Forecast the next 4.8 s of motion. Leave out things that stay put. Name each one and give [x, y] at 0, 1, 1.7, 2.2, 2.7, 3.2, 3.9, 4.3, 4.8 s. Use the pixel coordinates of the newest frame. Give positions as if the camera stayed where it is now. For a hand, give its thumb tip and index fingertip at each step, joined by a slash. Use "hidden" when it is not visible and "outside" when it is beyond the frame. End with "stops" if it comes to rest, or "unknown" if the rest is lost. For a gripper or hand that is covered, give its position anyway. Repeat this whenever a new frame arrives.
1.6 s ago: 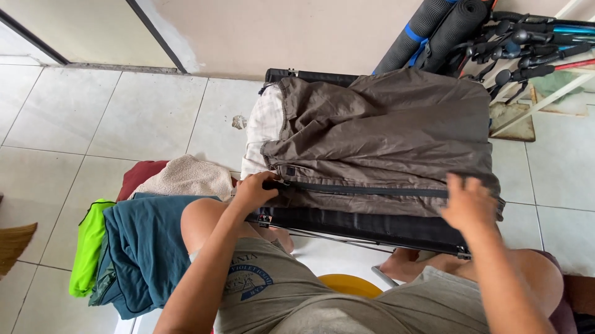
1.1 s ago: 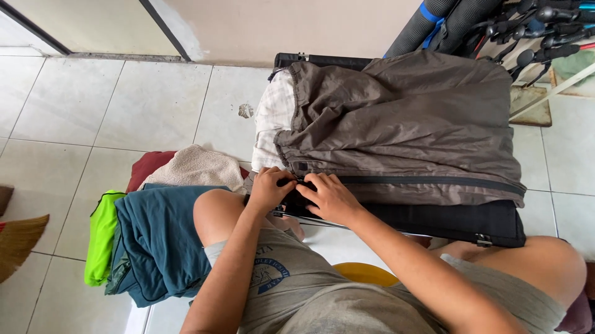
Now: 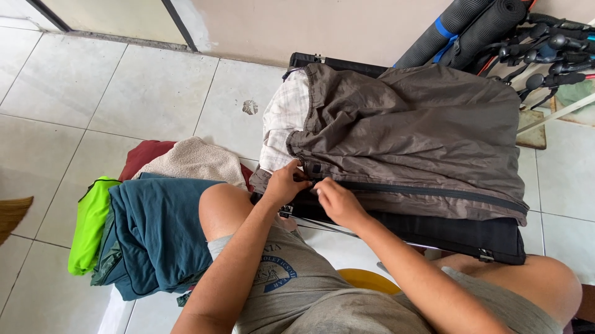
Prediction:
brown sleeping bag: [395, 142] [394, 142] [395, 139] [396, 142] [403, 146] [404, 149] [406, 142] [403, 147] [410, 141]
left hand: [311, 185]/[303, 169] [312, 174]/[306, 173] [303, 162]/[300, 160] [280, 201]/[271, 190] [318, 123]/[306, 120] [289, 137]/[282, 136] [289, 48]/[283, 29] [308, 114]/[295, 124] [330, 223]/[325, 195]
right hand: [320, 192]/[316, 190] [320, 171]/[321, 168] [315, 177]/[315, 177] [408, 205]/[415, 178] [496, 224]/[503, 214] [511, 233]/[517, 230] [507, 243]/[510, 233] [503, 239]/[510, 235] [529, 207]/[535, 196]

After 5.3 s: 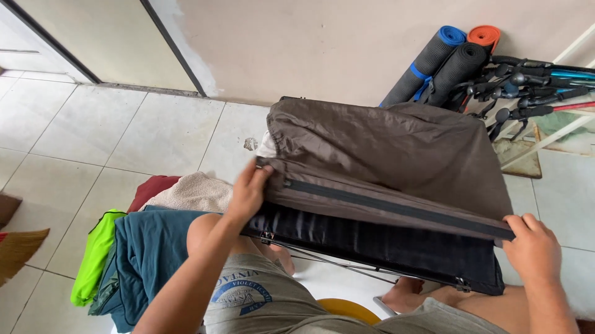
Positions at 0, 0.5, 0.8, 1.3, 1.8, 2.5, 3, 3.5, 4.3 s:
brown sleeping bag: [383, 167] [377, 173] [385, 172] [380, 153] [394, 104] [371, 177] [377, 177] [385, 151] [387, 149]
left hand: [268, 169]/[272, 162] [245, 212]/[246, 187] [249, 215]/[253, 199] [213, 183]/[209, 171] [162, 66]/[161, 44] [205, 213]/[215, 195] [281, 244]/[289, 208] [195, 149]/[198, 138] [256, 155]/[264, 145]
right hand: [512, 240]/[508, 221] [518, 253]/[518, 236] [547, 250]/[553, 232] [553, 242]/[548, 226] unknown

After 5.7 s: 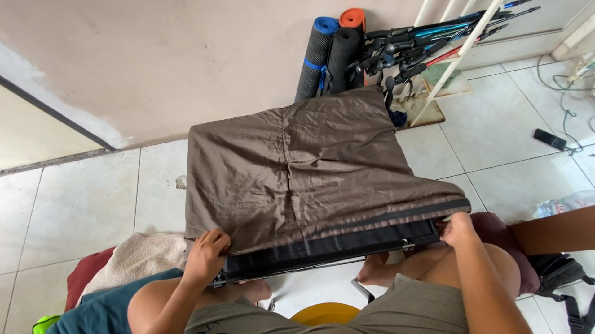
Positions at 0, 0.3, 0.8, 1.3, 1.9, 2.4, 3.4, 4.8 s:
brown sleeping bag: [302, 172] [313, 173] [303, 178] [300, 180] [314, 179] [289, 169] [293, 186] [286, 177]
left hand: [215, 256]/[223, 245] [231, 256]/[240, 251] [224, 255]/[234, 239] [275, 236]/[290, 217] [248, 257]/[267, 243] [213, 230]/[226, 226] [233, 164]/[231, 160] unknown
right hand: [451, 212]/[447, 212] [471, 197]/[471, 190] [460, 191]/[454, 189] [386, 126]/[391, 131] [532, 183]/[520, 177] [326, 247]/[300, 234] [389, 144]/[391, 139] [363, 138]/[370, 134]

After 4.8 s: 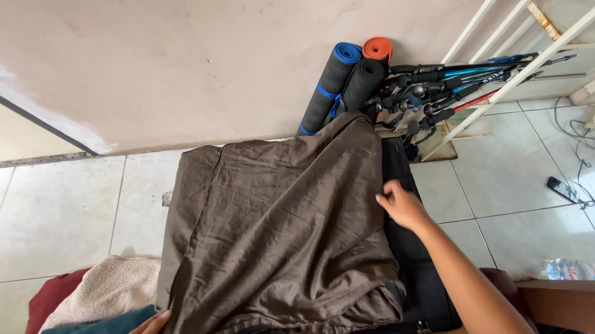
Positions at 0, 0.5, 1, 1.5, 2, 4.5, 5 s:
brown sleeping bag: [284, 232] [270, 249] [294, 236] [276, 256] [274, 227] [298, 237] [289, 235]
right hand: [378, 197]/[385, 191] [379, 278]/[377, 258] [437, 259]/[445, 229] [426, 296]/[420, 294] [439, 242]/[434, 223] [456, 274]/[457, 245] [519, 250]/[522, 238]

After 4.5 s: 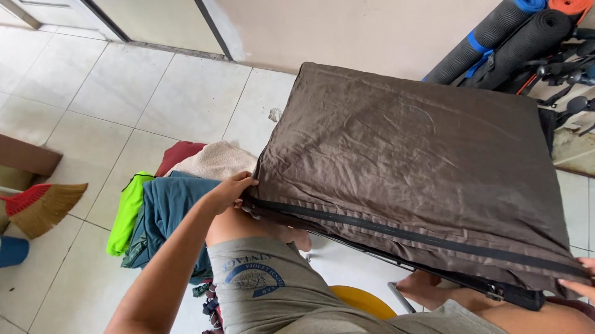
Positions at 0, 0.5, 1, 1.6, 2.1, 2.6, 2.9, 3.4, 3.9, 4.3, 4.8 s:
brown sleeping bag: [404, 167] [418, 146] [396, 163] [406, 168] [415, 141] [513, 69] [427, 168] [420, 173] [417, 174] [423, 168] [415, 171]
left hand: [257, 181]/[256, 184] [233, 123]/[236, 124] [240, 139]/[246, 141] [259, 173]/[259, 171] [271, 107]/[272, 114] [268, 61]/[266, 53] [267, 178]/[269, 176] [265, 158]/[258, 160] [267, 169]/[258, 172] [272, 176]/[261, 167] [272, 178]/[263, 178]
right hand: [555, 278]/[575, 252] outside [574, 283]/[565, 265] outside outside unknown

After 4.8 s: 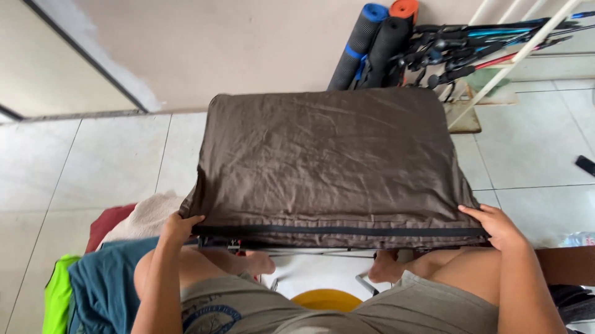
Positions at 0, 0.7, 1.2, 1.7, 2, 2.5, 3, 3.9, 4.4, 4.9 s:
brown sleeping bag: [327, 167] [351, 109] [332, 169] [327, 169] [328, 165] [326, 163] [323, 166] [334, 158] [331, 158] [325, 144]
left hand: [205, 214]/[197, 218] [190, 150]/[183, 141] [199, 222]/[196, 225] [223, 227]/[224, 206] [270, 237]/[272, 219] [255, 226]/[258, 217] [263, 249]/[260, 222] [214, 227]/[223, 216] [186, 238]/[195, 230] [216, 176]/[200, 170]
right hand: [458, 206]/[480, 206] [550, 136]/[549, 150] [477, 203]/[485, 214] [449, 202]/[461, 194] [385, 249]/[383, 224] [411, 228]/[402, 221] [438, 230]/[437, 216] [490, 213]/[479, 196] [508, 224]/[500, 214] [454, 168]/[461, 175]

